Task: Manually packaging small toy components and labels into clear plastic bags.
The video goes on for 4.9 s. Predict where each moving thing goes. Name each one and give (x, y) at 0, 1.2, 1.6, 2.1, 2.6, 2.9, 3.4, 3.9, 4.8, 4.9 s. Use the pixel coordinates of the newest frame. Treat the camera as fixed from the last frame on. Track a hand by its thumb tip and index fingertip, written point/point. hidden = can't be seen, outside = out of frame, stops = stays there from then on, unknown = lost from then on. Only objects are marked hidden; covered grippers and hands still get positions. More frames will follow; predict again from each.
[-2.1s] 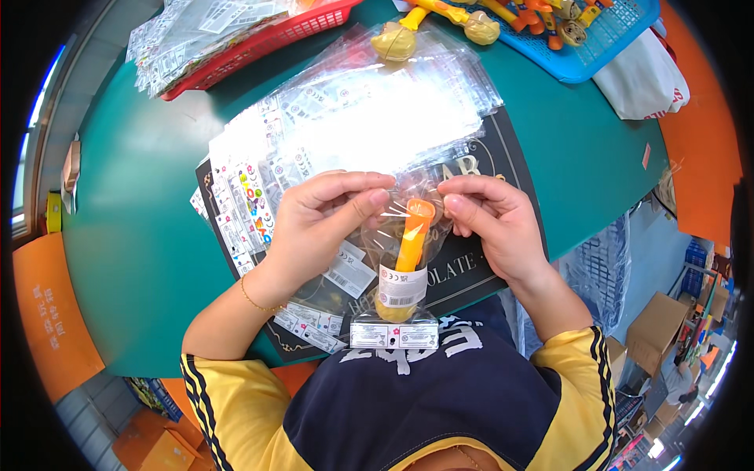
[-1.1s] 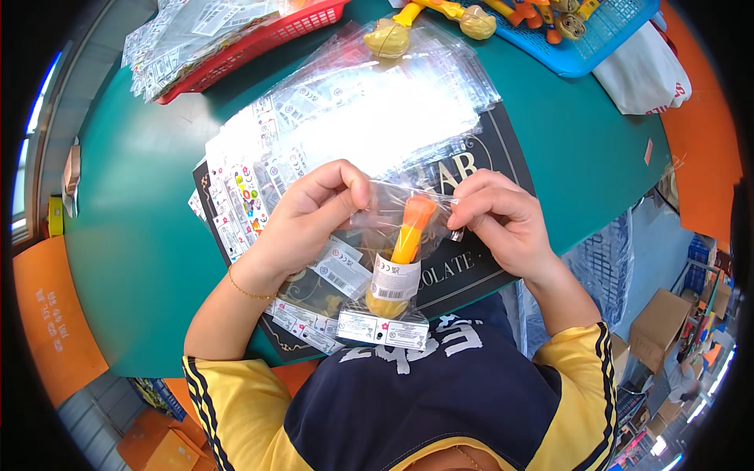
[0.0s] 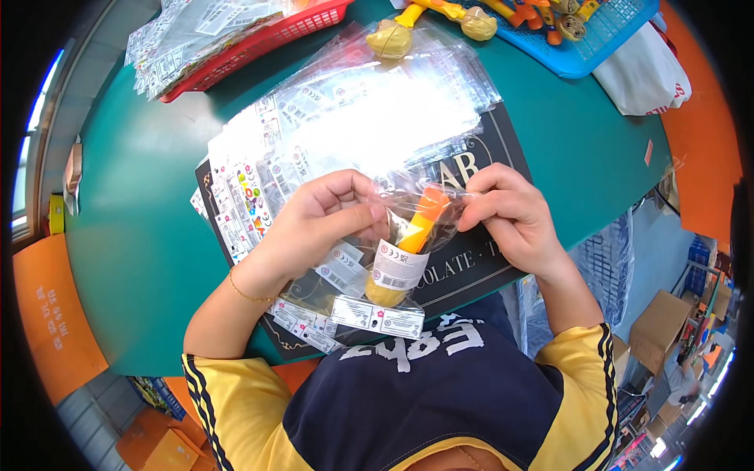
clear bag with yellow toy inside: (403, 253) (396, 257) (396, 252) (522, 264) (542, 269) hidden hidden hidden hidden hidden
yellow and orange toy with golden head: (457, 13) (457, 13) (457, 13) (457, 13) (457, 13) (457, 13) (457, 13) (462, 23) (443, 148) (443, 148)
clear plastic bag with barcode label: (337, 271) (337, 271) (337, 271) (397, 263) (413, 255) (404, 244) (388, 236) (368, 252) (370, 272) (370, 274)
left hand: (375, 209)/(380, 198) (378, 190)/(388, 195) (371, 186)/(383, 190) (384, 224)/(389, 206) (406, 278)/(424, 212) (400, 255)/(408, 197) (392, 231)/(402, 210) (391, 230)/(423, 197) (397, 228)/(395, 206) (394, 229)/(394, 207)
right hand: (483, 215)/(469, 224) (481, 225)/(459, 229) (464, 214)/(451, 190) (568, 224)/(551, 215) (554, 245)/(551, 250) (539, 254)/(544, 249) (511, 79)/(511, 71) (456, 35)/(459, 17) (473, 111)/(436, 126) (473, 111)/(436, 125)

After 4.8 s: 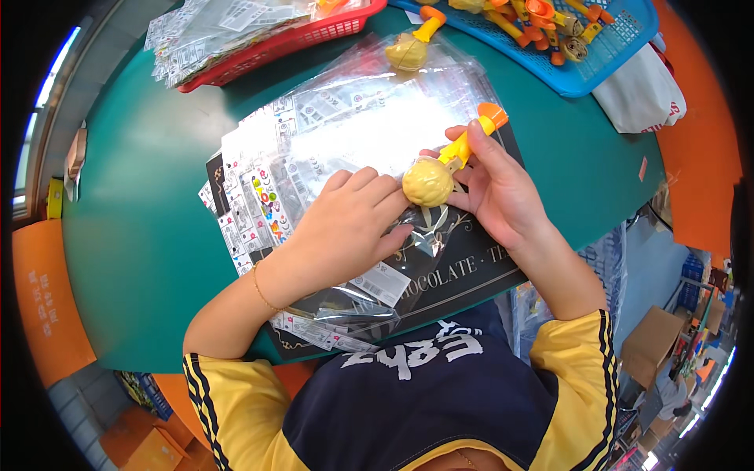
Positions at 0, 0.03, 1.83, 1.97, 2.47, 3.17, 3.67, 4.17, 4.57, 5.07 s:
yellow and orange toy with golden head: (452, 157) (452, 156) (422, 182) (417, 165) (372, 183) (381, 222) (369, 256) (348, 270) (342, 278) (362, 256)
clear plastic bag with barcode label: (377, 273) (377, 275) (370, 275) (377, 258) (366, 256) (369, 261) (367, 268) (347, 273) (342, 278) (357, 259)
left hand: (403, 232)/(403, 210) (401, 233)/(402, 212) (410, 217)/(399, 164) (380, 172)/(391, 157) (353, 155)/(363, 163) (362, 162)/(376, 169) (349, 159)/(361, 162) (340, 151)/(352, 153) (348, 149)/(360, 151) (352, 148)/(374, 143)
right hand: (481, 124)/(445, 137) (481, 124)/(445, 136) (416, 197)/(414, 167) (414, 169)/(413, 149) (387, 177)/(388, 144) (418, 171)/(398, 157) (407, 236)/(383, 198) (417, 220)/(398, 222) (398, 238)/(393, 234) (415, 200)/(408, 199)

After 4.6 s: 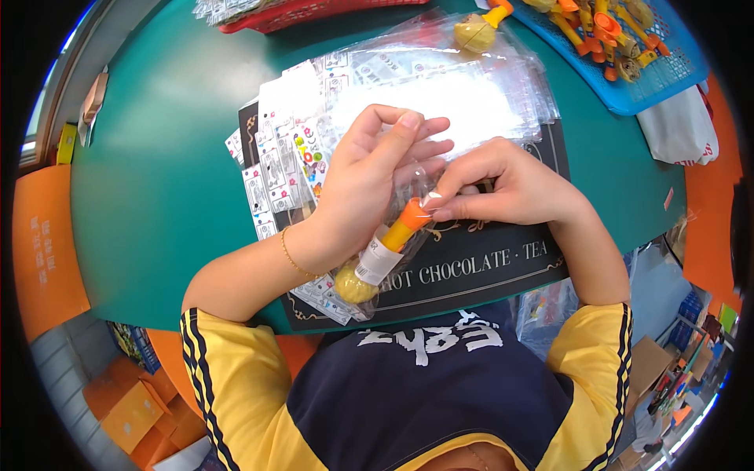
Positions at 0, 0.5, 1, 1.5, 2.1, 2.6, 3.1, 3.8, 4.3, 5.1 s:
yellow and orange toy with golden head: (382, 251) (405, 230) (423, 217) (443, 217) (450, 240) (446, 237) (454, 206) (454, 204) (457, 210) (425, 199)
clear plastic bag with barcode label: (381, 251) (400, 232) (419, 220) (437, 221) (445, 237) (443, 236) (450, 213) (450, 214) (453, 220) (423, 210)
left hand: (409, 115)/(418, 121) (414, 115)/(431, 116) (417, 130)/(443, 138) (415, 128)/(434, 128) (424, 140)/(437, 133) (425, 143)/(439, 140) (397, 109)/(421, 111) (393, 102)/(418, 104) (392, 108)/(420, 107) (375, 96)/(397, 92)
right hand: (444, 217)/(439, 212) (466, 182)/(459, 180) (484, 169)/(477, 160) (482, 146)/(483, 138) (457, 151)/(452, 126) (485, 111)/(486, 97) (589, 313)/(586, 312) (501, 275)/(501, 253) (530, 187)/(520, 191) (487, 276)/(493, 262)

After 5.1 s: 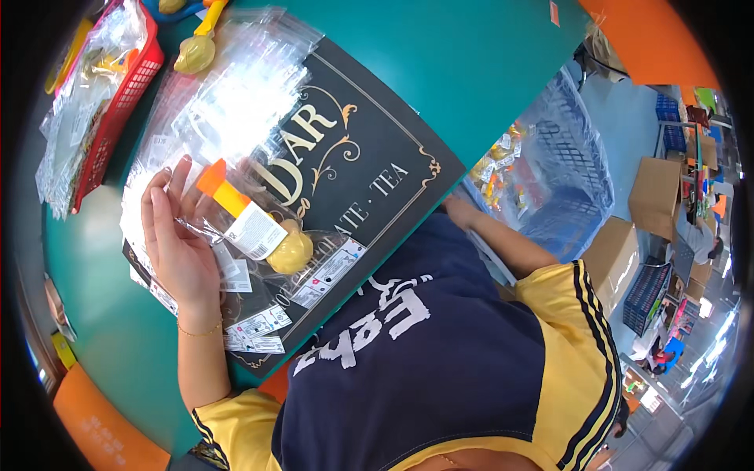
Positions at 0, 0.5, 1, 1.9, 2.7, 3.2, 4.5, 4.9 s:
yellow and orange toy with golden head: (254, 221) (253, 223) (255, 224) (254, 229) (253, 214) (242, 218) (238, 227) (247, 225)
clear plastic bag with barcode label: (259, 231) (257, 236) (259, 236) (258, 237) (259, 223) (248, 228) (243, 238) (252, 236)
left hand: (150, 196)/(167, 171) (152, 202)/(168, 177) (153, 201)/(170, 176) (166, 197)/(183, 173) (206, 197)/(212, 180) (187, 198)/(192, 195) (191, 204)/(192, 198) (194, 197)/(201, 186)
right hand: (435, 207)/(431, 191) (453, 196)/(436, 177) (454, 228)/(438, 201) (230, 162)/(237, 161) (235, 139)/(238, 137) (230, 146)/(231, 149) (230, 167)/(233, 160) (227, 162)/(229, 157)

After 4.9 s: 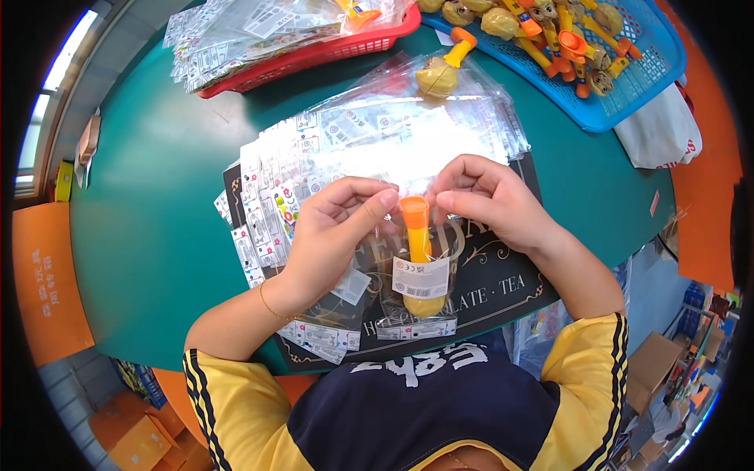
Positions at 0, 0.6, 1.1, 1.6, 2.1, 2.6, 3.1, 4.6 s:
left hand: (386, 198)/(389, 190) (375, 188)/(368, 188) (385, 199)/(390, 189) (386, 190)/(391, 180) (394, 192)/(402, 184) (390, 193)/(395, 183) (381, 189)/(385, 186) (382, 191)/(384, 190)
right hand: (443, 199)/(439, 193) (449, 184)/(446, 183) (450, 185)/(453, 185) (450, 192)/(455, 189) (447, 215)/(454, 209) (447, 205)/(455, 199) (449, 197)/(459, 193) (450, 187)/(453, 189)

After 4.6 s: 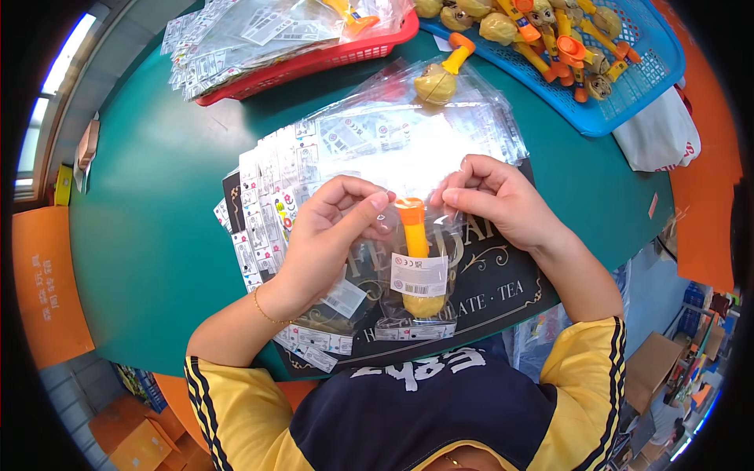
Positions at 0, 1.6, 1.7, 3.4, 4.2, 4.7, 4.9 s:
yellow and orange toy with golden head: (418, 258) (419, 260) (418, 260) (400, 247) (410, 259) (414, 255) (408, 248)
clear plastic bag with barcode label: (418, 267) (418, 269) (417, 269) (400, 254) (406, 267) (411, 263) (405, 257)
left hand: (380, 200)/(382, 198) (377, 203)/(384, 192) (377, 202)/(383, 192) (355, 190)/(361, 192) (360, 204)/(367, 191) (388, 221)/(391, 218) (370, 199)/(378, 203)
right hand: (448, 195)/(451, 197) (452, 199)/(434, 190) (452, 198)/(435, 191) (479, 187)/(461, 199) (451, 224)/(437, 193) (456, 219)/(445, 186) (458, 212)/(449, 178)

